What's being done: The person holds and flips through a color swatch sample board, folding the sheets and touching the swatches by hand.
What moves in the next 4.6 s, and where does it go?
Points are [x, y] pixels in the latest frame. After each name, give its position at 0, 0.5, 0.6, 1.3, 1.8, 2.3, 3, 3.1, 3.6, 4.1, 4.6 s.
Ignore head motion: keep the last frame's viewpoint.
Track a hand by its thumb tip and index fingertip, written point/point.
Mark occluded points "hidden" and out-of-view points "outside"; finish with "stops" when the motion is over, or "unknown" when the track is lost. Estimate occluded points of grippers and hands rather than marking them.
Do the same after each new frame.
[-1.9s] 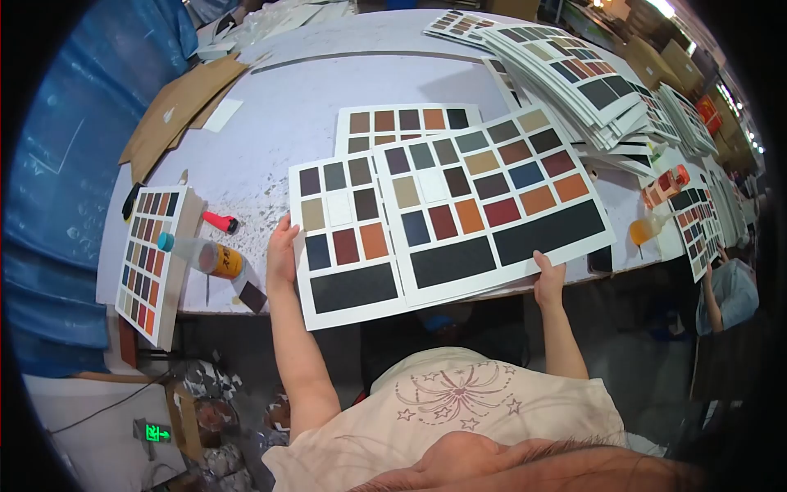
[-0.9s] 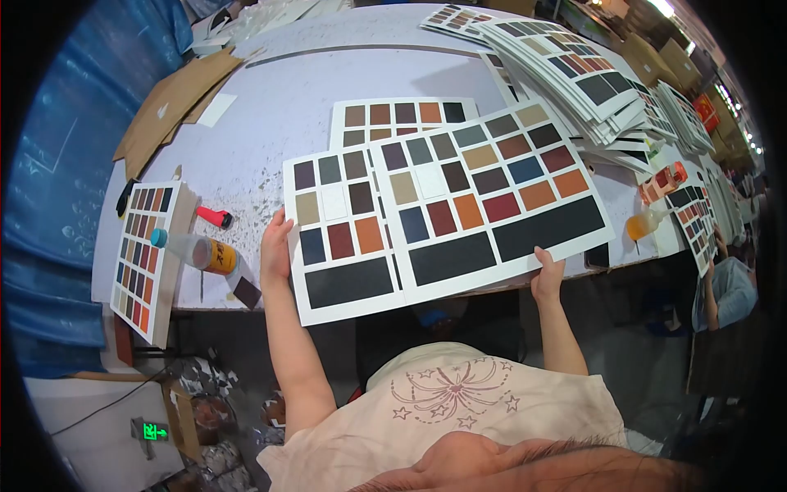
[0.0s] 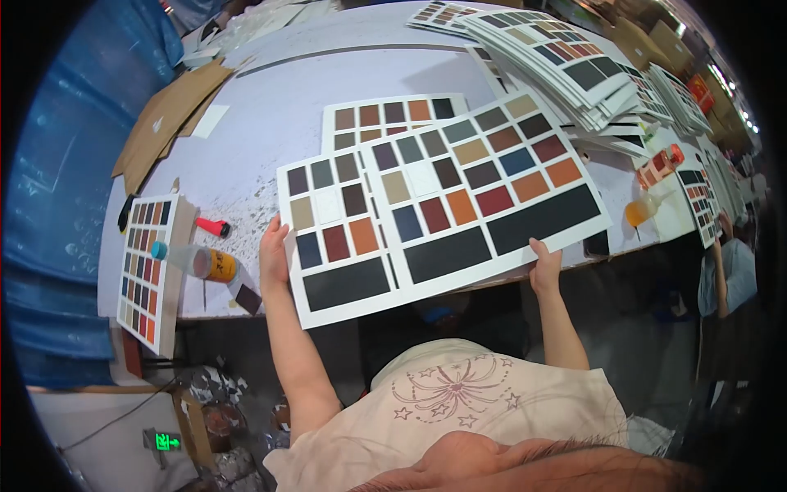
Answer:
swatch sheet with two large black panels: [475, 192] [475, 192] [474, 191] [456, 174] [372, 216] [369, 217] [371, 213] [368, 214] [355, 213] [350, 222] [343, 220]
swatch sheet with two large black panels: [352, 231] [351, 231] [351, 231] [469, 200] stops
left hand: [287, 227]/[291, 209] [287, 226]/[291, 209] [286, 227]/[290, 210] [327, 280]/[317, 256] [348, 288]/[347, 275] [340, 292]/[332, 281] [338, 289]/[334, 278] [341, 291]/[332, 278] [354, 289]/[346, 277] [355, 295]/[347, 285] [351, 294]/[345, 285]
right hand: [532, 241]/[540, 223] [532, 240]/[539, 224] [532, 239]/[538, 223] [543, 228]/[524, 219] [419, 272]/[391, 272] [424, 289]/[403, 283] [428, 305]/[415, 259] [428, 305]/[414, 264] [433, 307]/[419, 260] [426, 309]/[419, 264] [435, 319]/[427, 277]

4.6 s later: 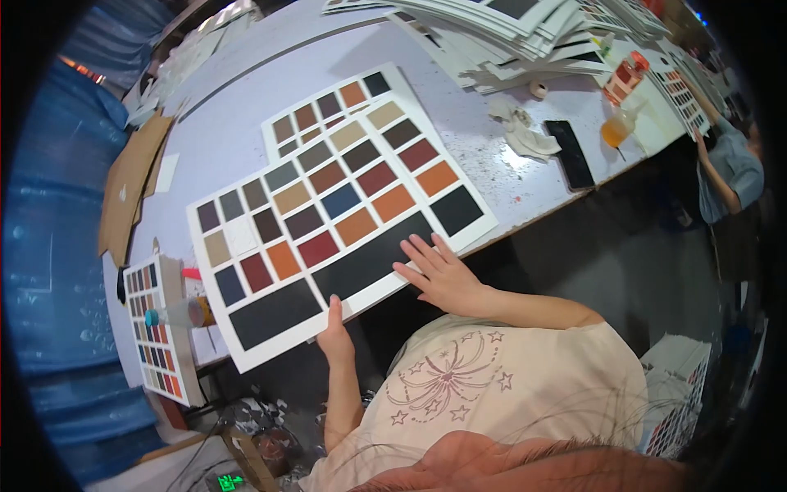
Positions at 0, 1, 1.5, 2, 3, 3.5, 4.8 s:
swatch sheet with two large black panels: [303, 232] [275, 250] [277, 250] [275, 248] [240, 266] [245, 267] [219, 257]
swatch sheet with two large black panels: [421, 176] [421, 176] [421, 176] [421, 176] [421, 176] [421, 176] [378, 197]
left hand: [333, 300]/[327, 293] [303, 316]/[293, 309] [304, 316]/[294, 309] [305, 317]/[295, 309] [264, 336]/[243, 326] [268, 331]/[245, 320] [256, 335]/[232, 325]
right hand: [422, 302]/[399, 265] [388, 302]/[363, 264] unknown

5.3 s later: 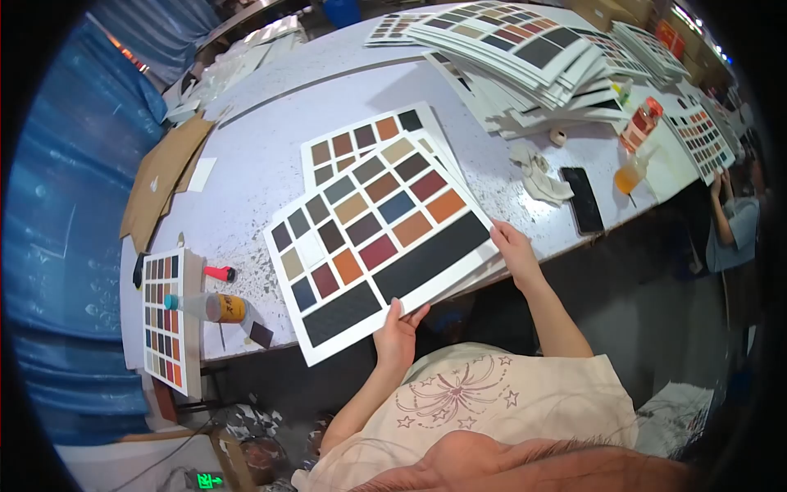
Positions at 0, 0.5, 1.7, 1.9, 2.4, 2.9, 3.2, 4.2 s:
swatch sheet with two large black panels: [365, 237] [365, 239] [357, 240] [356, 238] [348, 221] [378, 157] [463, 11] [504, 24]
left hand: [393, 300]/[398, 291] [387, 307]/[398, 299] [334, 321]/[351, 311] [322, 318]/[324, 303] [312, 319]/[324, 311] [422, 312]/[414, 283] [355, 292]/[345, 276] [324, 289]/[312, 281]
right hand: [492, 230]/[486, 226] [491, 237]/[485, 233] [474, 246]/[463, 242] [478, 250]/[463, 241] [508, 230]/[463, 228] [471, 198]/[465, 178] [580, 34]/[571, 25] unknown

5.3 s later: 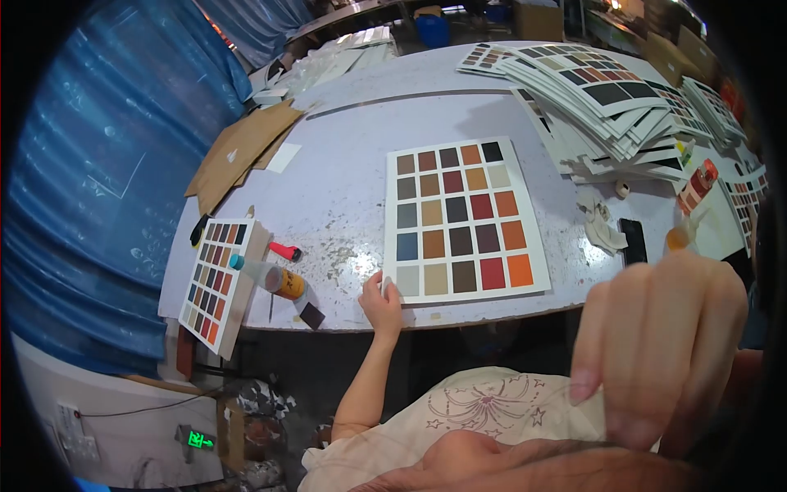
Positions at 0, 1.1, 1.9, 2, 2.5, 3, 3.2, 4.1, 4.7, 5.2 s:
swatch sheet with five-by-five color grid: [456, 209] [456, 209] [455, 208] [455, 208] [470, 168] [491, 202] stops
left hand: [390, 287]/[380, 275] [427, 303]/[397, 276] [391, 283]/[388, 269] [416, 283]/[413, 267] [434, 271]/[440, 257] [462, 284]/[471, 275] [460, 288]/[470, 278] [467, 280]/[478, 272] [458, 277]/[477, 269] [458, 277]/[475, 268]

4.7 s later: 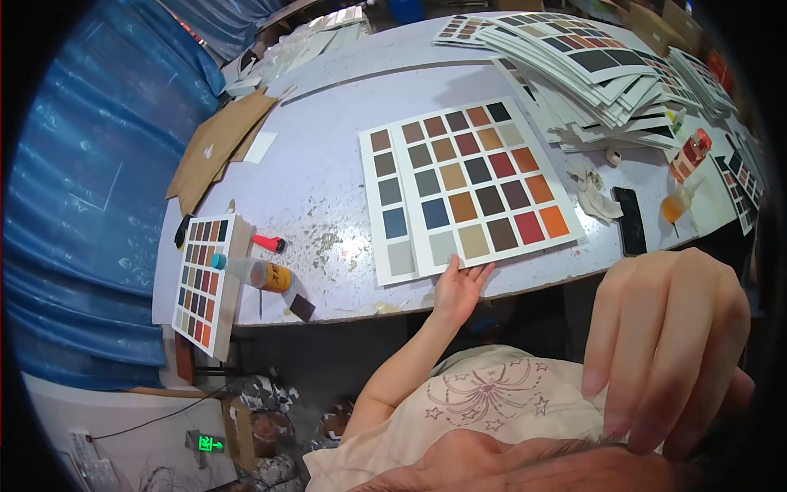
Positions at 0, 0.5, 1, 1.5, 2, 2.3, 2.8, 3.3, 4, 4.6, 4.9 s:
swatch sheet with five-by-five color grid: [477, 171] [487, 169] [479, 166] [432, 176] [458, 172] [462, 170] [433, 162] [399, 167] [407, 159] [432, 153] [436, 152]
swatch sheet with five-by-five color grid: [392, 192] [392, 192] [392, 192] [392, 192] [392, 192] [392, 192] [354, 193] [338, 206] [348, 206] [369, 197] [373, 191]
left hand: [452, 255]/[470, 244] [451, 254]/[468, 244] [450, 254]/[469, 245] [438, 248]/[461, 234] [466, 266]/[491, 270] [358, 219]/[361, 214] [361, 213]/[357, 225] [347, 227]/[331, 221] [362, 222]/[344, 212] [371, 221]/[355, 212] [374, 223]/[354, 212]

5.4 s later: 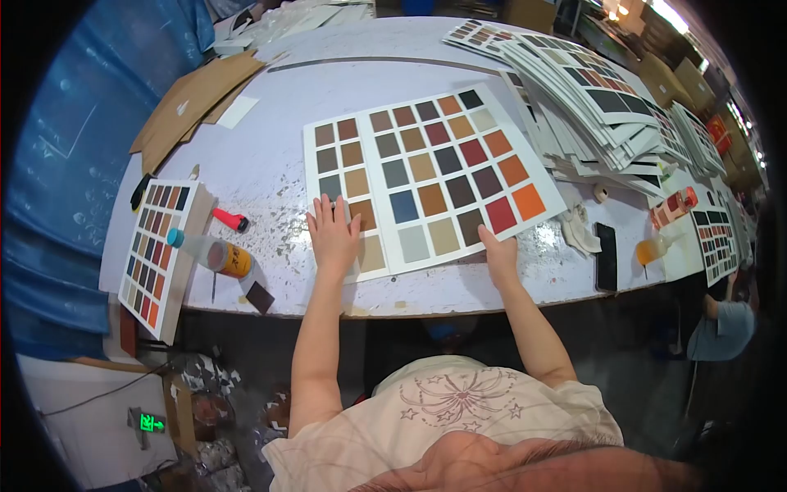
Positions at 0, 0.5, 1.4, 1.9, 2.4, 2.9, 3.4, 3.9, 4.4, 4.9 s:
swatch sheet with five-by-five color grid: [448, 161] [447, 161] [448, 163] [448, 162] [448, 161] [448, 161] [451, 152] [461, 149] [462, 153] [459, 156]
left hand: [355, 218]/[338, 199] [383, 230]/[371, 200] [388, 232]/[381, 204] unknown
right hand: [482, 230]/[485, 219] [482, 225]/[486, 217] [487, 223]/[489, 213] [485, 226]/[488, 213] [485, 228]/[486, 216] [485, 225]/[485, 216] [492, 220]/[494, 206] [500, 224]/[504, 207] [493, 231]/[494, 215] [499, 224]/[498, 211]

